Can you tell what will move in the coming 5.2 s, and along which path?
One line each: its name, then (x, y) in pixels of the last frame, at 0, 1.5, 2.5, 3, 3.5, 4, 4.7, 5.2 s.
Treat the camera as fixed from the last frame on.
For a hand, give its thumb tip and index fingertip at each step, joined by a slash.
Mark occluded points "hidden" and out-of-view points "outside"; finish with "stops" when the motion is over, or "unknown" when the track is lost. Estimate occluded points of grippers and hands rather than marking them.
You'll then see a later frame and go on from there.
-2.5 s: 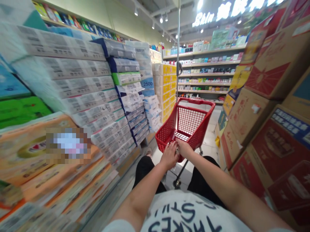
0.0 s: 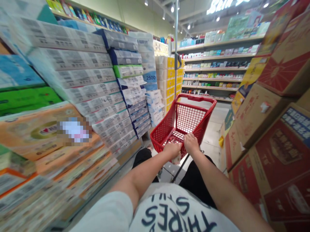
left hand: (181, 150)/(179, 150) (184, 146)/(181, 147) (179, 150)/(178, 145) (175, 147)/(178, 139) (175, 145)/(176, 134) (175, 144)/(173, 144) (174, 146)/(175, 142) (171, 150)/(174, 143)
right hand: (184, 137)/(184, 140) (183, 140)/(182, 141) (181, 138)/(180, 140) (179, 137)/(178, 139) (176, 139)/(178, 137) (175, 140)/(176, 137) stops

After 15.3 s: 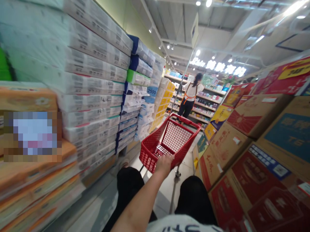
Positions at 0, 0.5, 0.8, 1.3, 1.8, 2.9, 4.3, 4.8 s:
red shopping cart: (168, 143) (168, 143) (169, 143) (176, 142) (177, 142) (181, 144) stops
small grayish-white cleaning cloth: hidden hidden hidden (176, 161) (173, 155) (174, 160) (176, 157) (170, 162)
left hand: (169, 161)/(173, 156) (169, 161)/(174, 156) (171, 161)/(171, 149) (172, 167)/(172, 152) (173, 165)/(170, 164) (174, 167)/(171, 166) (169, 169)/(165, 170) (169, 168)/(166, 169)

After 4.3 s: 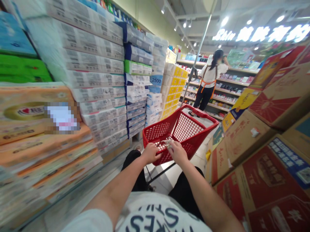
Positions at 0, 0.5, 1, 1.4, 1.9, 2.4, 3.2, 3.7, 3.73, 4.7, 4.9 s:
red shopping cart: (177, 134) (176, 135) (177, 134) (179, 135) (184, 138) stops
small grayish-white cleaning cloth: (169, 144) (162, 148) (165, 148) (175, 145) (172, 147) (175, 144) (175, 145) (171, 146) (171, 146) (174, 147) (171, 147)
left hand: (161, 155)/(158, 155) (162, 154)/(159, 154) (164, 154)/(162, 154) (168, 156)/(164, 155) (168, 149)/(169, 150) (164, 150)/(165, 149) stops
right hand: (170, 149)/(167, 144) (164, 151)/(161, 147) (167, 149)/(164, 146) (176, 147)/(173, 145) (173, 151)/(170, 145) (175, 149)/(173, 143) (177, 147)/(175, 144) (173, 148)/(171, 145) stops

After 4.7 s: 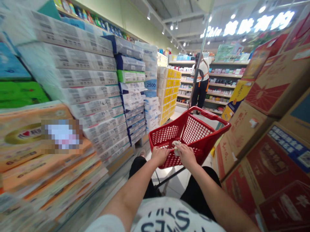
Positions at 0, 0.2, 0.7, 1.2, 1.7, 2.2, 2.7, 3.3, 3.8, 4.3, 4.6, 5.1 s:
small grayish-white cleaning cloth: (176, 148) (174, 148) (175, 150) (181, 147) (174, 150) (180, 149) (175, 157) (174, 156) (174, 151) stops
right hand: (177, 151)/(173, 146) (177, 151)/(173, 147) (178, 151)/(174, 147) (182, 149)/(179, 145) (176, 152)/(172, 147) (180, 155)/(178, 152) (174, 160)/(172, 159) (173, 161)/(171, 160) (176, 160)/(173, 155) (178, 154)/(174, 146) (176, 151)/(174, 146) (178, 154)/(174, 146)

